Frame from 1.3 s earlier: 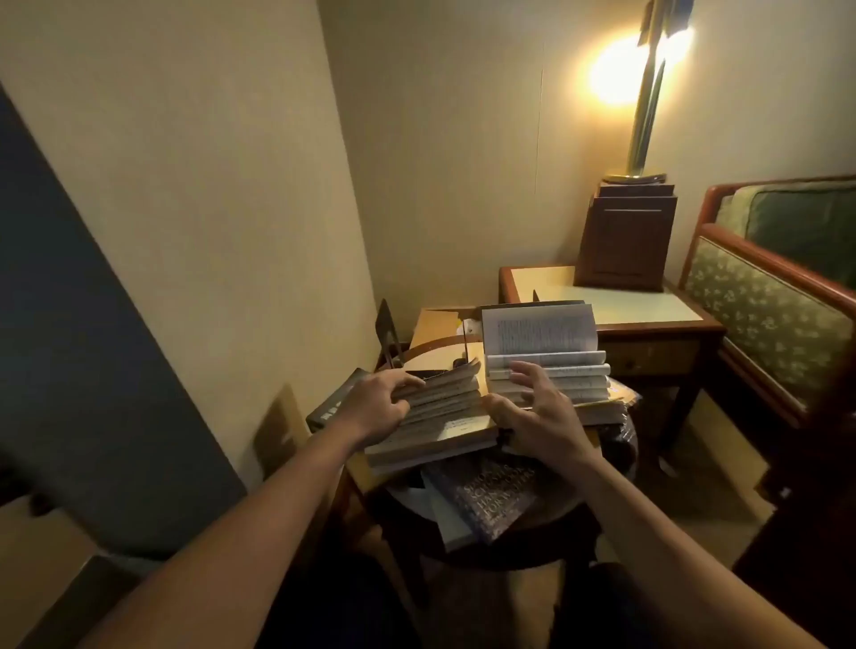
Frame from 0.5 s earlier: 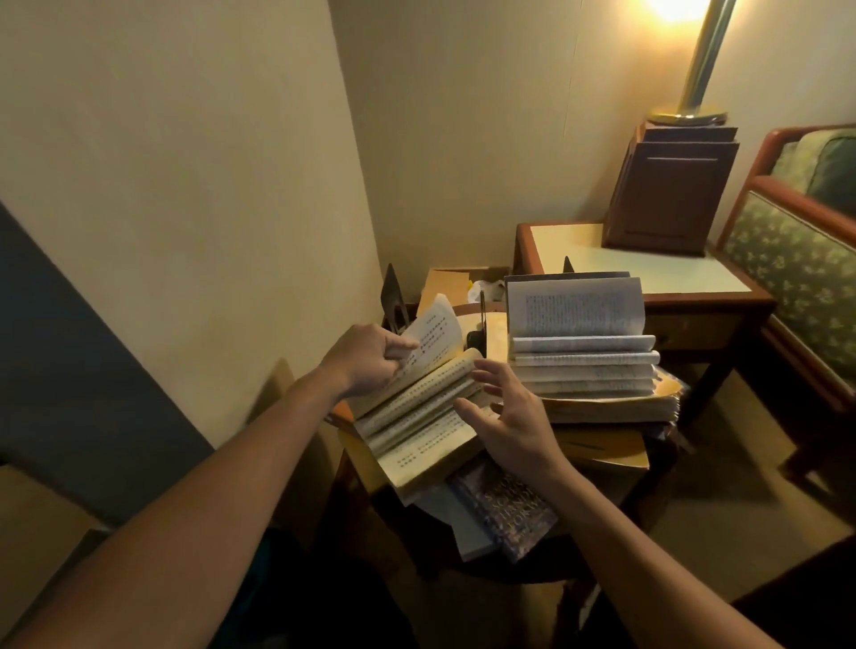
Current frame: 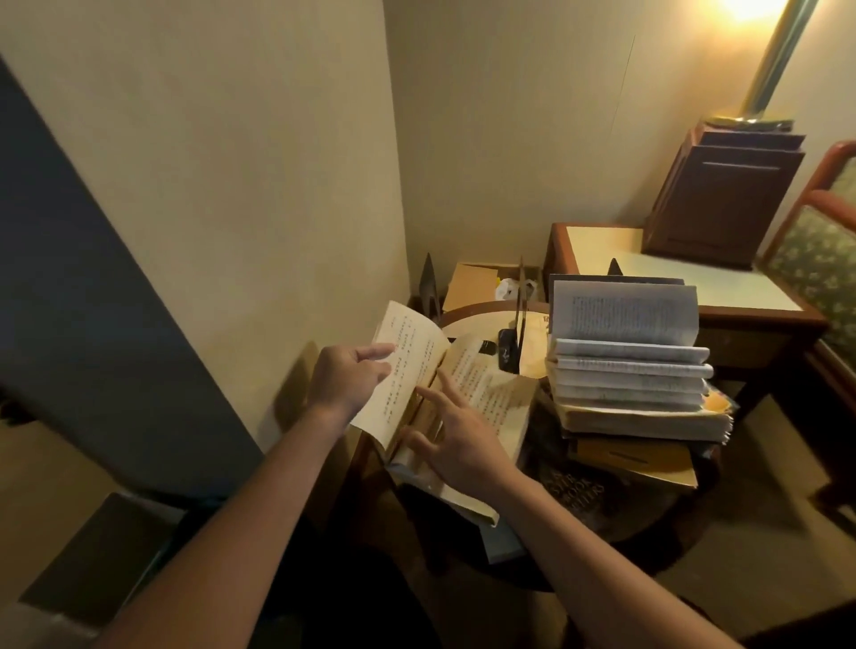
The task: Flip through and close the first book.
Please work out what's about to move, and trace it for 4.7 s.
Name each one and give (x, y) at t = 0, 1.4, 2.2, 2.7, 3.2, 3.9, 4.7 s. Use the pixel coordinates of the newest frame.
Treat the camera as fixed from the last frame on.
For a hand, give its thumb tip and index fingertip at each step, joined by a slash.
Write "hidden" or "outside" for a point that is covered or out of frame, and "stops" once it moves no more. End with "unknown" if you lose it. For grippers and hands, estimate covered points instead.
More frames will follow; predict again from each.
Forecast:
left hand: (387, 358)/(395, 341) (368, 386)/(381, 370) (393, 404)/(382, 369) (408, 390)/(407, 371) (402, 415)/(406, 390) (412, 415)/(410, 390) (403, 419)/(406, 394)
right hand: (400, 429)/(411, 378) (391, 459)/(424, 361) (427, 412)/(427, 375) (435, 397)/(434, 368) stops

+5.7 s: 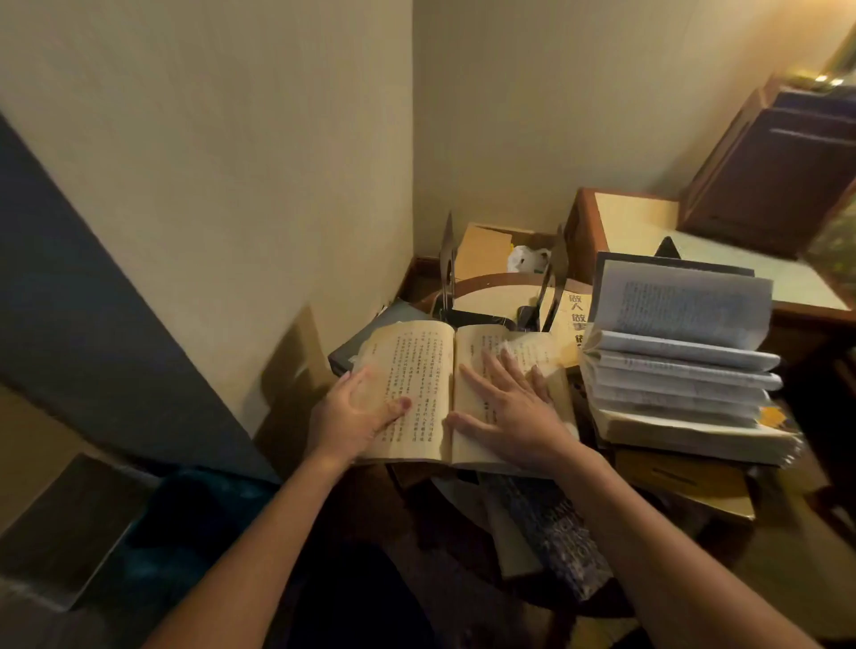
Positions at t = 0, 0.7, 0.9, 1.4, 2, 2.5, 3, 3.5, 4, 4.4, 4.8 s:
left hand: (411, 399)/(366, 363) (381, 399)/(362, 350) (376, 371)/(366, 330) (403, 410)/(363, 374) (416, 370)/(415, 346) (410, 413)/(411, 382) (416, 396)/(414, 362) (415, 373)/(411, 349) (413, 406)/(405, 376) (409, 379)/(405, 354) (404, 407)/(368, 377)
right hand: (445, 413)/(460, 357) (475, 412)/(492, 344) (422, 431)/(442, 353) (421, 401)/(424, 362) (423, 392)/(427, 354) (430, 383)/(427, 352) stops

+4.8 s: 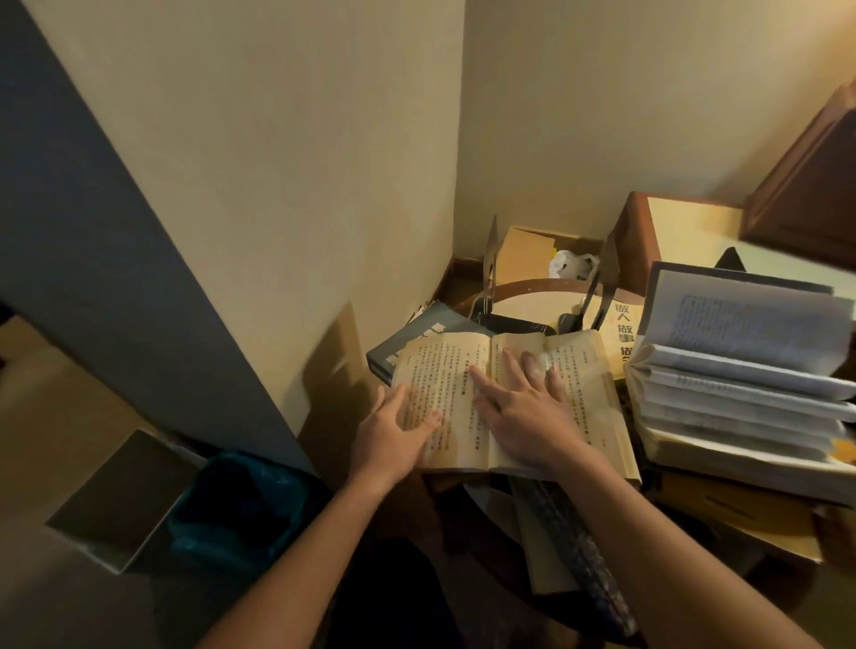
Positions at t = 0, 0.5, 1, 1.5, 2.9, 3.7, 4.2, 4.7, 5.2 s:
blue paperback with yellowed pages: (491, 403) (500, 413) (505, 417) (503, 413) stops
left hand: (441, 410)/(406, 377) (438, 429)/(422, 368) (420, 398)/(418, 359) (415, 359)/(433, 359) (460, 419)/(455, 382) (448, 400)/(455, 370) (457, 416)/(455, 381) (451, 379)/(446, 352) (434, 417)/(410, 378)
right hand: (472, 391)/(470, 356) (493, 440)/(526, 380) (490, 415)/(513, 366) (452, 420)/(452, 380) (484, 405)/(485, 363) (482, 404)/(483, 364) (481, 405)/(483, 364) (479, 403)/(482, 363) (482, 418)/(483, 372)

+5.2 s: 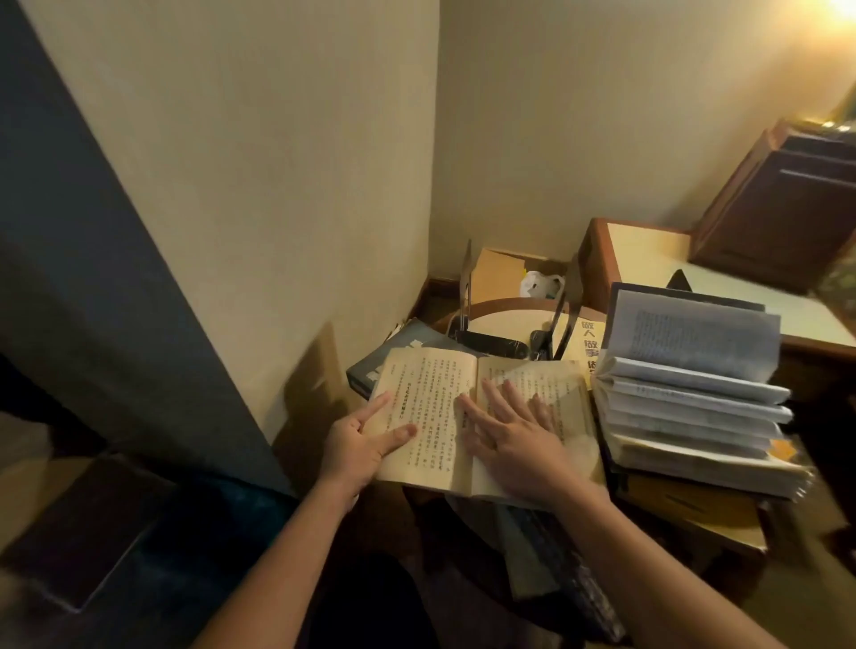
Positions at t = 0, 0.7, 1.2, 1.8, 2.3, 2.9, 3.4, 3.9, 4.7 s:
blue paperback with yellowed pages: (475, 424) (468, 454) (464, 455) (457, 456) (450, 457) (465, 396) (498, 418) (549, 439) (564, 446)
left hand: (416, 430)/(392, 393) (402, 466)/(395, 414) (398, 466)/(393, 413) (390, 477)/(387, 422) (383, 464)/(379, 411) (409, 398)/(413, 324) (462, 414)/(441, 300) (532, 438)/(505, 380) (554, 424)/(526, 357)
right hand: (462, 429)/(462, 386) (511, 496)/(542, 443) (508, 502)/(545, 437) (506, 494)/(538, 435) (515, 474)/(542, 422) (555, 436)/(578, 415) (567, 442)/(560, 401) (614, 448)/(612, 392) (605, 397)/(609, 344)

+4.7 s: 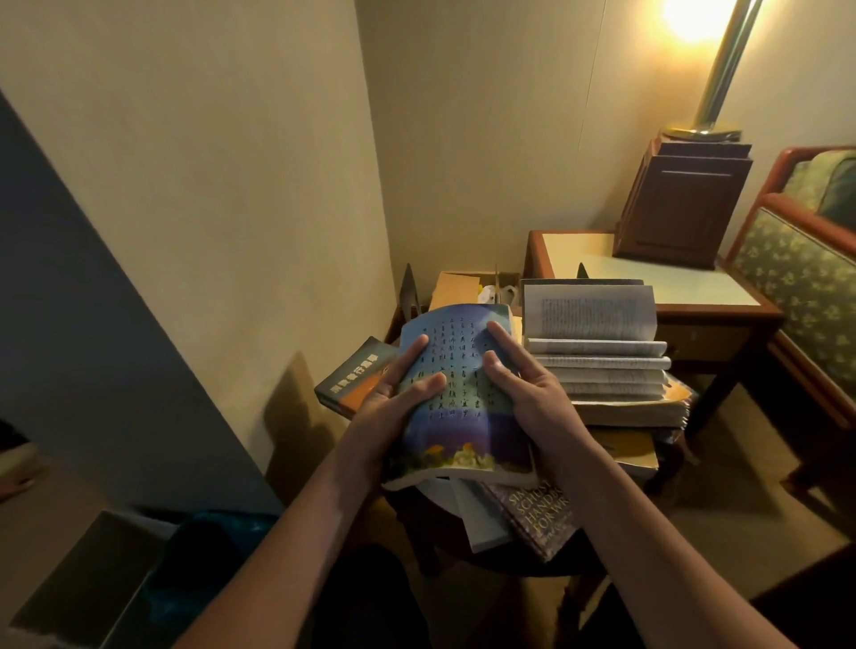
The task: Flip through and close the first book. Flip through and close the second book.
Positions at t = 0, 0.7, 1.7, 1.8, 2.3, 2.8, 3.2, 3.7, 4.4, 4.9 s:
blue paperback with yellowed pages: (459, 396) (414, 415) (415, 310) (415, 312) (419, 311) (432, 308) (440, 297) (432, 304) stops
thick dark-covered book with white pages: (595, 355) (595, 355) (595, 355) (595, 355) (595, 355) (595, 355) (595, 355) (591, 357) (605, 385) (582, 405)
left hand: (446, 380)/(430, 340) (411, 347)/(425, 345) (412, 272)/(418, 265) (412, 276)/(420, 267) (416, 290)/(419, 265) (431, 304)/(439, 279) (459, 319)/(465, 289) (555, 325)/(551, 298) (577, 359)/(583, 333) (561, 407)/(566, 374)
right hand: (486, 358)/(489, 320) (457, 374)/(462, 330) (445, 403)/(453, 382) (446, 403)/(453, 382) (445, 402)/(452, 382) (445, 403)/(454, 381) (461, 392)/(468, 361) (625, 402)/(640, 387) (646, 407)/(651, 405) (669, 423)/(660, 376)

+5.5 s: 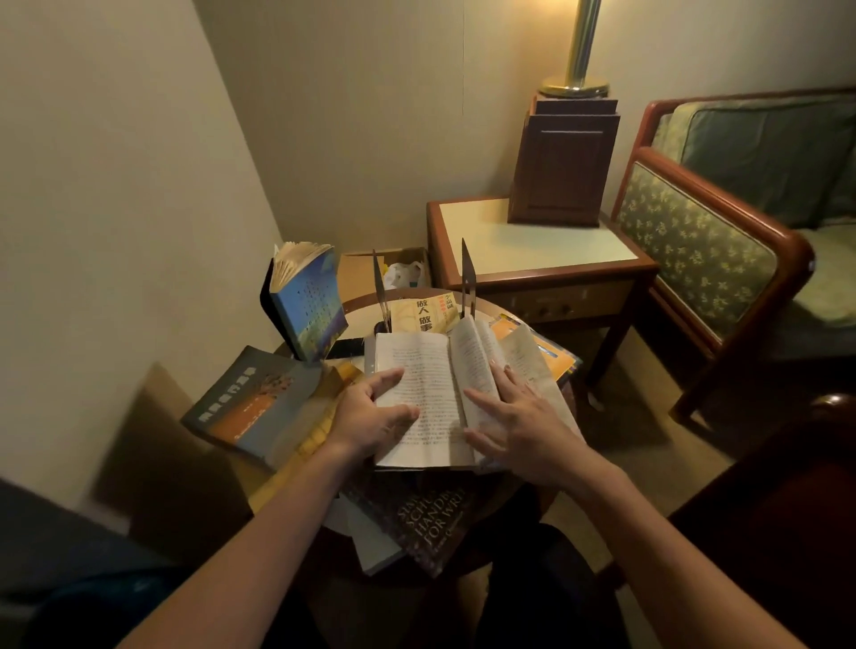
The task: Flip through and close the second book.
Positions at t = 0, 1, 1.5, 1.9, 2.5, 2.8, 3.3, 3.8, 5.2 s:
thick dark-covered book with white pages: (463, 399) (457, 394) (467, 392) (466, 392) (460, 390) (461, 389) (466, 389) (466, 392) (457, 424)
left hand: (416, 414)/(403, 372) (418, 412)/(405, 370) (412, 406)/(404, 370) (409, 400)/(404, 369) (406, 404)/(404, 374) (410, 404)/(404, 372) (412, 401)/(405, 370) (407, 399)/(402, 373) (413, 442)/(363, 394)
right hand: (462, 432)/(460, 381) (483, 463)/(480, 361) (476, 398)/(487, 363) (466, 410)/(479, 365) (489, 465)/(486, 364) (487, 461)/(489, 365) (483, 415)/(497, 364) (509, 378)/(488, 383) (421, 426)/(421, 377)

